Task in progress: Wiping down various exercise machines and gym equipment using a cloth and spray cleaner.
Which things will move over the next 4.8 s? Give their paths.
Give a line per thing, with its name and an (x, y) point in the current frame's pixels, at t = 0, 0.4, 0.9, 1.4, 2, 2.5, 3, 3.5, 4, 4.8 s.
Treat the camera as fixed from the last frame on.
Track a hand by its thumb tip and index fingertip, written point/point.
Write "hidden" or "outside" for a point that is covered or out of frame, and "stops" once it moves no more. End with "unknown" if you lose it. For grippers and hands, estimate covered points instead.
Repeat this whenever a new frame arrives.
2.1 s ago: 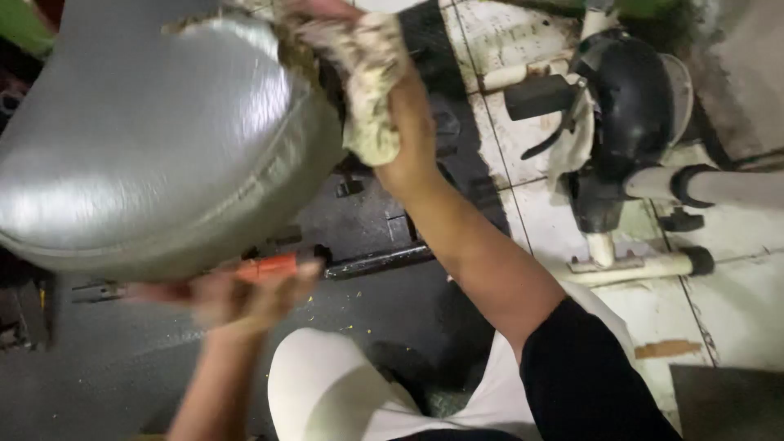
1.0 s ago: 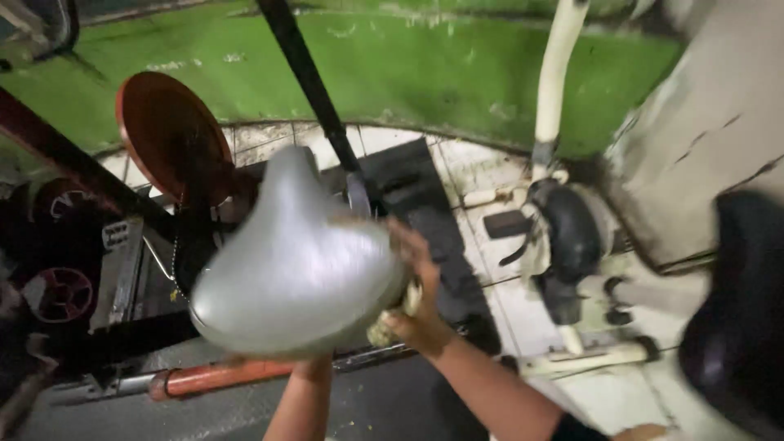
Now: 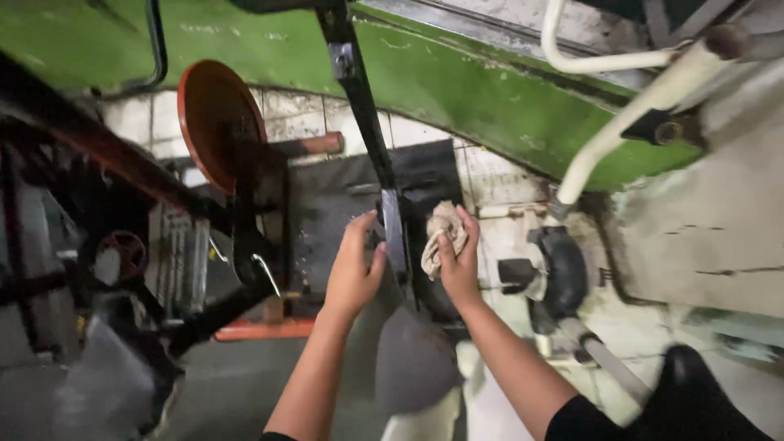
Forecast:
beige checked cleaning cloth: (442, 235) (434, 191) (459, 225) (369, 280) (365, 290) (339, 290) (359, 284) (367, 252) (340, 146) (284, 128)
left hand: (381, 245)/(370, 214) (413, 170)/(403, 138) (443, 219)/(424, 174) (352, 272)/(355, 256) (366, 282)/(346, 245) (395, 282)/(372, 247) (410, 271)/(399, 252) (398, 235)/(374, 230) (340, 141)/(313, 122) (253, 125)/(245, 123)
right hand: (443, 235)/(460, 212) (430, 193)/(446, 171) (465, 216)/(471, 210) (365, 283)/(381, 248) (533, 330)/(573, 300) (603, 318)/(614, 283) (620, 313)/(640, 276) (410, 278)/(400, 232) (351, 150)/(343, 124) (304, 112)/(299, 98)

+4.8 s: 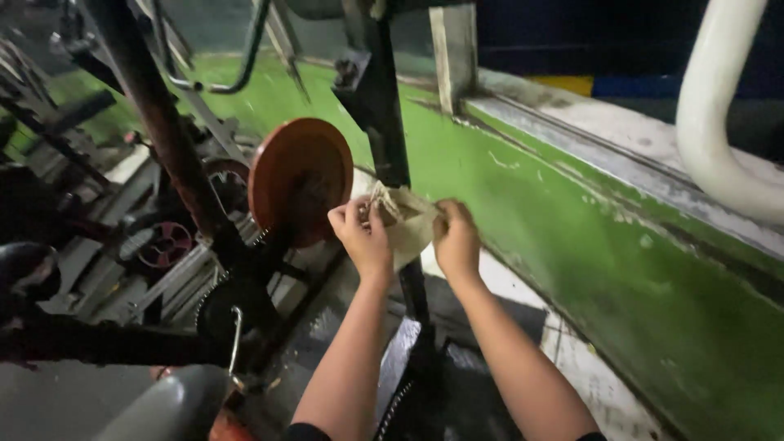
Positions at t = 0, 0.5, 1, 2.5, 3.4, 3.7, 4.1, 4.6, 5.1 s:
beige checked cleaning cloth: (404, 224) (390, 136) (395, 138) (410, 199) (409, 228) (415, 180) (427, 139) (434, 169) (452, 255)
left hand: (375, 206)/(369, 201) (371, 148)/(366, 147) (373, 151)/(370, 156) (392, 214)/(388, 218) (393, 238)/(388, 239) (425, 203)/(365, 178) (433, 155)/(385, 133) (429, 182)/(377, 154) (447, 266)/(403, 236)
right hand: (435, 220)/(437, 204) (384, 158)/(414, 120) (387, 161)/(414, 126) (399, 217)/(418, 187) (401, 242)/(421, 214) (411, 191)/(436, 163) (440, 144)/(435, 143) (424, 183)/(428, 178) (439, 238)/(446, 238)

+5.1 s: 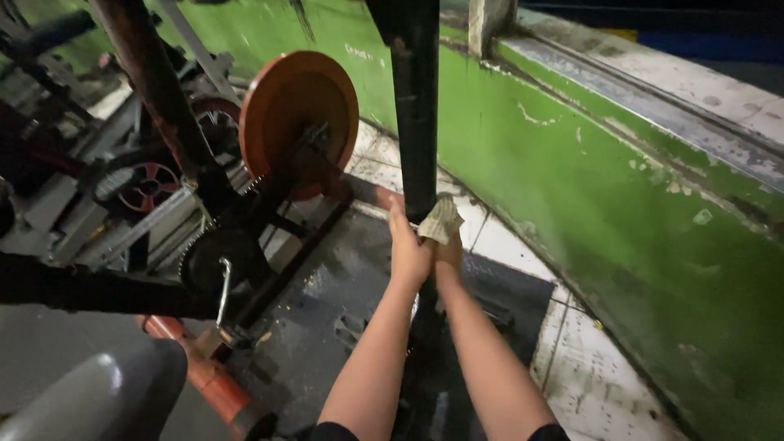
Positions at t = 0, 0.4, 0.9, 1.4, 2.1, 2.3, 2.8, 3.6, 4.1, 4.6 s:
beige checked cleaning cloth: (440, 220) (440, 244) (454, 352) outside outside outside outside outside outside outside
left hand: (434, 232)/(391, 196) (433, 260)/(388, 234) (448, 366)/(436, 356) outside outside outside outside outside outside outside
right hand: (429, 202)/(435, 201) (429, 255)/(429, 253) (459, 367)/(441, 368) outside outside outside unknown

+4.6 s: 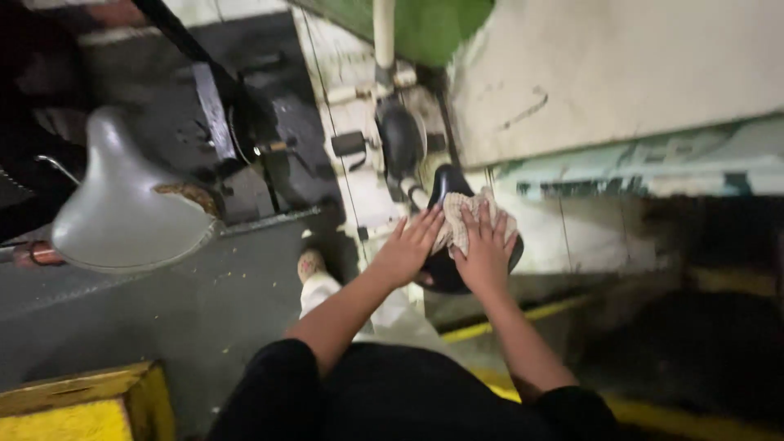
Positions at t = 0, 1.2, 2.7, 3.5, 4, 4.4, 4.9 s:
beige checked cleaning cloth: (474, 220) (177, 337) (101, 131) outside outside (43, 158) (11, 151)
left hand: (428, 276)/(441, 214) (168, 346)/(169, 333) (114, 193)/(91, 161) outside outside outside (52, 180)/(6, 138)
right hand: (452, 248)/(465, 207) (181, 346)/(172, 318) (130, 103)/(115, 94) outside (2, 194)/outside (102, 116)/(100, 112) outside

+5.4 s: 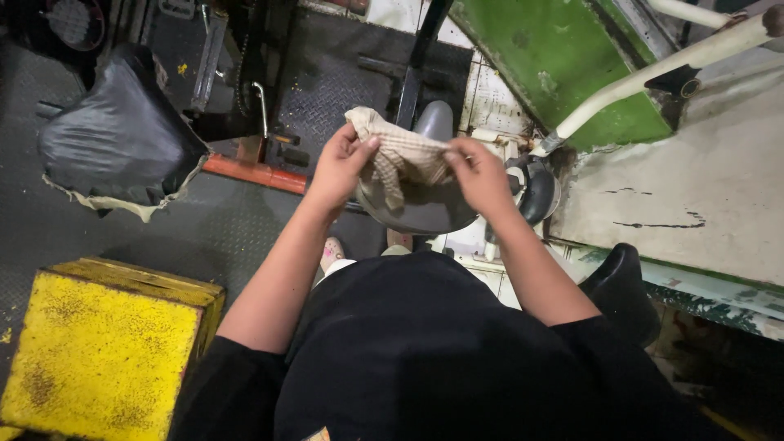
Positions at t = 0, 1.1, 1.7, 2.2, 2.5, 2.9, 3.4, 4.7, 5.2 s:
beige checked cleaning cloth: (398, 153) (397, 144) (468, 138) (419, 131) (461, 79) (435, 120) (435, 119) (432, 141) (432, 131)
left hand: (377, 140)/(380, 126) (408, 153)/(410, 137) (413, 109)/(417, 89) (397, 77)/(395, 79) (385, 50)/(393, 54) (380, 77)/(377, 75) (397, 82)/(391, 58) (422, 177)/(420, 132) (431, 189)/(419, 118)
right hand: (446, 157)/(446, 147) (438, 155)/(431, 132) (495, 136)/(507, 137) (458, 159)/(452, 160) (567, 89)/(500, 60) (487, 125)/(497, 91) (494, 125)/(495, 114) (421, 179)/(425, 140) (414, 163)/(420, 125)

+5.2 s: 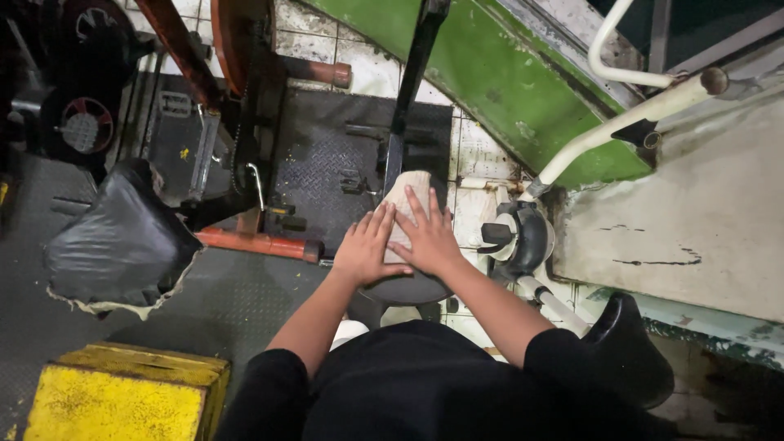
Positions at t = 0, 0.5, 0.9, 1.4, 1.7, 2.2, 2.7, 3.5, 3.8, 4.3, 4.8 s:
beige checked cleaning cloth: (404, 214) (408, 194) (407, 203) (309, 244) (160, 231) (158, 206) (164, 204) (163, 200) (164, 200) (156, 208) (159, 253)
left hand: (409, 272)/(389, 205) (402, 234)/(375, 207) (396, 238)/(373, 217) (302, 260)/(292, 249) (166, 284)/(130, 243) (161, 240)/(126, 212) (160, 232)/(126, 206) (164, 233)/(124, 203) (165, 228)/(127, 198) (156, 239)/(122, 208) (165, 288)/(148, 247)
right hand: (390, 246)/(392, 208) (390, 221)/(393, 195) (387, 228)/(392, 205) (308, 246)/(315, 234) (172, 257)/(166, 236) (170, 246)/(141, 207) (169, 241)/(144, 204) (173, 253)/(141, 202) (183, 262)/(137, 195) (172, 274)/(135, 209) (153, 317)/(152, 250)

